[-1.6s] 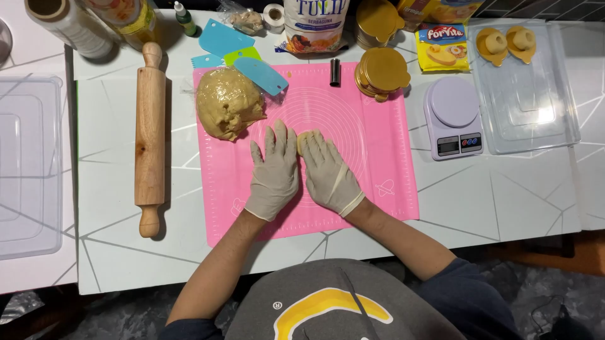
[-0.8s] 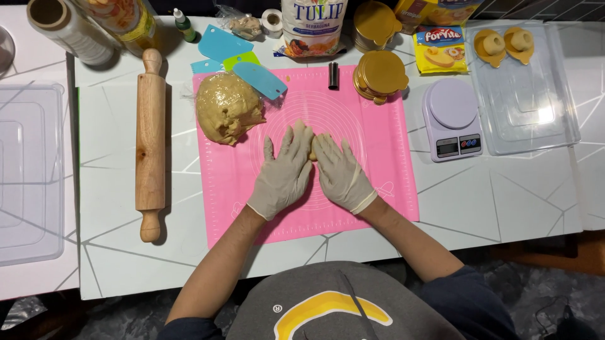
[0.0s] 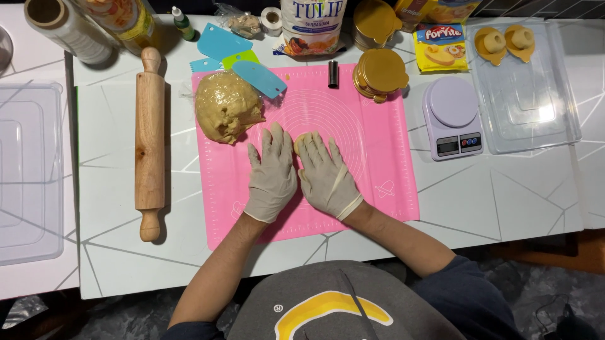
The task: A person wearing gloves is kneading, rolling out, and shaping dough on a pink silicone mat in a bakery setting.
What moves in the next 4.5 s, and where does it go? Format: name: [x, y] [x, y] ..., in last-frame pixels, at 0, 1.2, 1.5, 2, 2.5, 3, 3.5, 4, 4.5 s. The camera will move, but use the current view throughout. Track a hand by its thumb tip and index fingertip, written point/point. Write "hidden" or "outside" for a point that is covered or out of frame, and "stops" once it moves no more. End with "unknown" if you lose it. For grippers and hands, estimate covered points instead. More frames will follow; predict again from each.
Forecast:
left hand: [289, 164]/[288, 132] [297, 157]/[291, 123] [273, 159]/[272, 122] [286, 162]/[291, 129] [308, 169]/[304, 132] [300, 163]/[301, 131] [298, 169]/[300, 136] [280, 162]/[284, 130] [299, 164]/[302, 134]
right hand: [302, 173]/[299, 142] [320, 166]/[313, 142] [311, 164]/[302, 135] [302, 178]/[297, 141] [318, 178]/[314, 147] [327, 161]/[318, 135] [320, 164]/[306, 136] [311, 163]/[302, 139] [310, 172]/[302, 143]

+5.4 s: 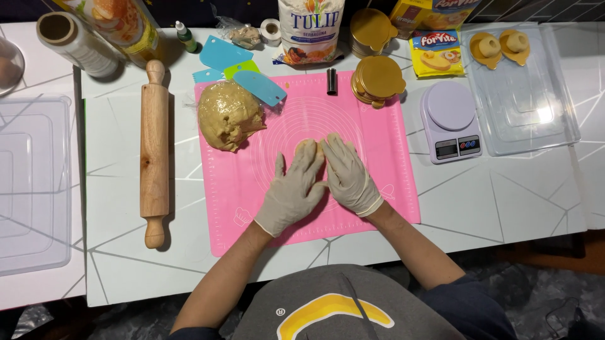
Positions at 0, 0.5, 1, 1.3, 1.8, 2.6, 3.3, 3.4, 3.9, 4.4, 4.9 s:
small metal tube cutter: [332, 81] [332, 81] [332, 81] [332, 81] [332, 81] [332, 81] [332, 81] [332, 81] [330, 81] [322, 90] [313, 148]
left hand: [329, 185]/[324, 151] [287, 162]/[288, 139] [313, 172]/[312, 139] [273, 158]/[271, 128] [295, 172]/[297, 140] [303, 172]/[294, 139] [295, 169]/[297, 140] [286, 164]/[285, 136] [311, 183]/[319, 152] [319, 175]/[318, 143] [299, 165]/[291, 137]
right hand: [329, 167]/[321, 144] [305, 181]/[306, 152] [317, 177]/[317, 149] [311, 170]/[307, 143] [298, 187]/[298, 150] [316, 181]/[326, 150] [321, 170]/[315, 145] [321, 165]/[315, 141] [328, 90]/[334, 75] [313, 98]/[325, 94] [315, 159]/[309, 148]

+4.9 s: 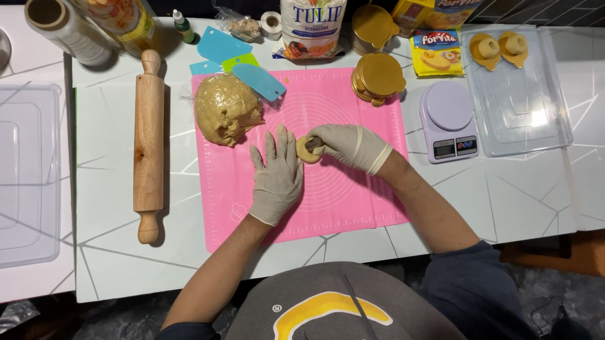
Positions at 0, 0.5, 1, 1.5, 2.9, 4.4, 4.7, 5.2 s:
right hand: [316, 156]/[310, 144] [314, 158]/[317, 155] [322, 145]/[324, 145] [304, 164]/[303, 148] [312, 165]/[313, 153] [315, 161]/[315, 149] [314, 161]/[314, 148] [320, 155]/[322, 145]

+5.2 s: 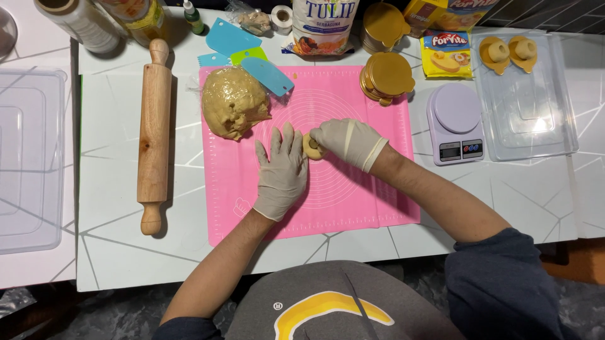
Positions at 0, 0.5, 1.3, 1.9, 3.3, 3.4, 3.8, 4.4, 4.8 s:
left hand: [304, 156]/[299, 132] [304, 156]/[299, 132] [304, 158]/[298, 132] [304, 158]/[298, 132] [307, 160]/[300, 129] [316, 160]/[302, 127] [321, 155]/[312, 125] [315, 146]/[320, 133] [324, 160]/[318, 143]
right hand: [324, 152]/[326, 143] [316, 153]/[326, 149] [322, 145]/[319, 139] [320, 150]/[326, 146] [322, 154]/[321, 148] [318, 157]/[315, 149] [316, 147]/[312, 149] [320, 149]/[324, 130] [314, 163]/[312, 150]

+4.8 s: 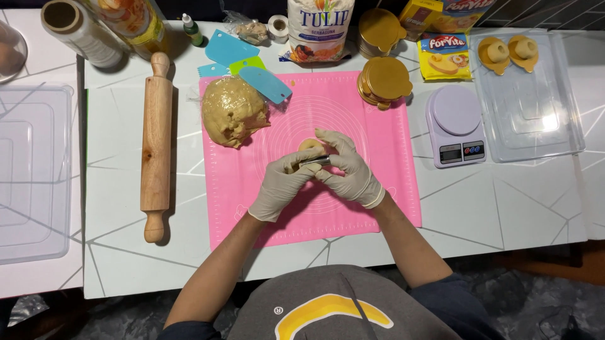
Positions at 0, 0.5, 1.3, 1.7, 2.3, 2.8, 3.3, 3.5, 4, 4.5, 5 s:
small round dough piece: [312, 149] [312, 149] [312, 149] [314, 152] [319, 157] [311, 150] [309, 151] [309, 152] [322, 161] [315, 160] [311, 150]
small metal tube cutter: [317, 160] [325, 146] [331, 92] stops
round gold cake board: [388, 77] [388, 77] [388, 77] [388, 77] [388, 77] [389, 76] [401, 72] [402, 70] [365, 113] [320, 161] [315, 151]
left hand: [322, 167]/[316, 150] [305, 153]/[309, 140] [249, 121]/[239, 126] [296, 144]/[294, 139] [321, 159]/[321, 151] [305, 140]/[310, 143] [304, 144]/[307, 146] [304, 145]/[306, 146] [311, 149]/[321, 146] [322, 157]/[314, 136] [295, 136]/[309, 135]
right hand: [312, 169]/[309, 157] [329, 147]/[330, 141] [337, 96]/[343, 87] [312, 152]/[313, 139] [314, 152]/[319, 139] [369, 88]/[417, 57] [394, 82]/[425, 59] [393, 69]/[414, 55] [377, 107]/[380, 101] [330, 152]/[326, 147] [316, 169]/[336, 133]

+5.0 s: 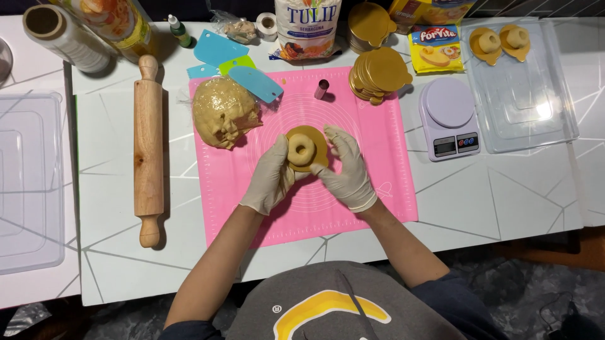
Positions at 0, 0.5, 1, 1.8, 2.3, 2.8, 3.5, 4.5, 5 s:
round gold cake board: [306, 149] [309, 150] [312, 152] [310, 159] [303, 157] [306, 153] [296, 149] [293, 155] [301, 150]
left hand: [285, 135]/[300, 133] [291, 141]/[300, 137] [299, 146]/[304, 133] [309, 148]/[311, 139] [307, 156]/[298, 140] [284, 144]/[298, 133] [290, 142]/[290, 131] [292, 141]/[291, 137] [284, 141]/[299, 129]
right hand: [309, 168]/[327, 130] [300, 174]/[319, 135] [314, 159]/[322, 145] [310, 157]/[315, 142] [314, 162]/[307, 153] [295, 169]/[305, 151] [291, 178]/[295, 150] [299, 175]/[298, 141] [294, 173]/[299, 150]

